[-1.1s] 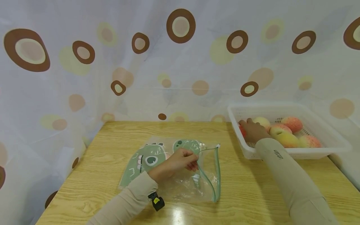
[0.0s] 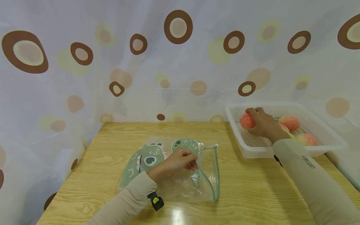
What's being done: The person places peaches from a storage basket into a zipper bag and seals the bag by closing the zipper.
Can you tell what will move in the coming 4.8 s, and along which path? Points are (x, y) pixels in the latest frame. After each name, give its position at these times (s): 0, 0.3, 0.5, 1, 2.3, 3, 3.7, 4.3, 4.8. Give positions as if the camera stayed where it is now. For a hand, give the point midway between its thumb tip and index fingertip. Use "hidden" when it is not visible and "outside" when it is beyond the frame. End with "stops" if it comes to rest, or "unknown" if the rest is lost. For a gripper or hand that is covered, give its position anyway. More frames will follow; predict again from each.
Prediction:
red peach: (248, 121) (245, 120) (241, 119) (229, 135) (212, 161) (199, 164) stops
right hand: (248, 120) (245, 119) (241, 119) (230, 136) (213, 158) (213, 160) (219, 153) (248, 133) (269, 127)

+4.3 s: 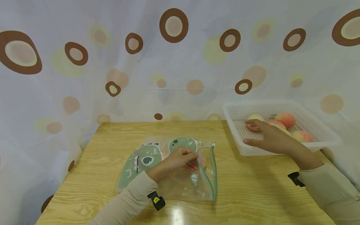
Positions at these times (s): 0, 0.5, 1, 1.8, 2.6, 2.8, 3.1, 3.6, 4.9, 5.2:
yellow peach with red blush: (281, 138) (281, 138) (279, 136) (279, 136) (277, 132) (278, 126) (278, 121) (263, 129) (218, 170) (213, 176)
right hand: (245, 131) (265, 124) (275, 134) (274, 137) (276, 128) (278, 122) (276, 117) (263, 125) (221, 164) (215, 170)

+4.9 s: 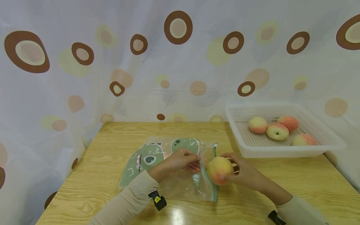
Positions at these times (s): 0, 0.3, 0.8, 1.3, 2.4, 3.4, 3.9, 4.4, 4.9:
clear zipper bag with green dinosaur print: (170, 170) (170, 170) (170, 169) (170, 170) (170, 170) (169, 169) (167, 162) (156, 152) (172, 163)
red peach: (199, 162) (199, 162) (199, 162) (199, 162) (199, 162) (199, 162) (179, 158) (167, 154) (169, 155)
yellow peach with red blush: (220, 171) (214, 176) (206, 181) (200, 186) (200, 186) (195, 184) (177, 175) (155, 167) (165, 178)
left hand: (204, 160) (204, 159) (204, 160) (204, 160) (204, 160) (199, 154) (173, 135) (150, 118) (183, 140)
right hand: (223, 165) (217, 170) (214, 171) (218, 166) (216, 169) (214, 168) (200, 154) (189, 141) (203, 152)

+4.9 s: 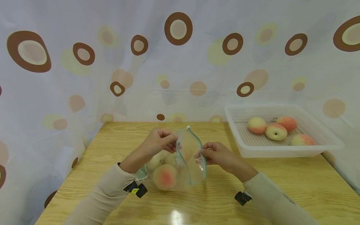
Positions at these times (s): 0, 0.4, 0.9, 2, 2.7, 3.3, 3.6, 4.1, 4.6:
clear zipper bag with green dinosaur print: (172, 162) (172, 166) (158, 153) (179, 167) (175, 171) (166, 167) (166, 165) (167, 167) (168, 166)
red peach: (170, 153) (171, 154) (173, 155) (181, 168) hidden hidden hidden hidden hidden
yellow peach with red blush: (165, 177) (165, 175) (155, 172) (164, 184) (166, 187) (157, 182) (153, 180) stops
left hand: (183, 139) (186, 145) (156, 119) (191, 141) (202, 161) (188, 156) (188, 154) (190, 153) (186, 153)
right hand: (203, 152) (202, 161) (193, 146) (210, 154) (216, 168) (206, 171) (207, 165) (212, 165) (214, 165)

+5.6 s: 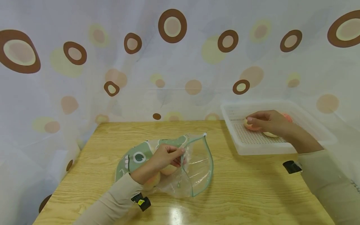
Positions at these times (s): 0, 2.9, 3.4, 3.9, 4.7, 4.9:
pale yellow and pink peach: hidden hidden (292, 127) (263, 135) (205, 153) (200, 154)

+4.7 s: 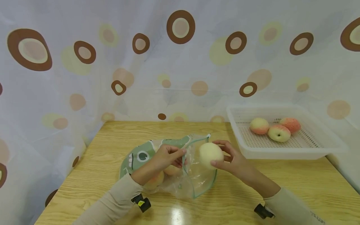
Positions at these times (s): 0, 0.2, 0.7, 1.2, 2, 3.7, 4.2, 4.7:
pale yellow and pink peach: (211, 155) (206, 156) (199, 162) (197, 164) stops
right hand: (215, 150) (207, 153) (202, 160) (203, 159) (207, 158) (274, 126) unknown

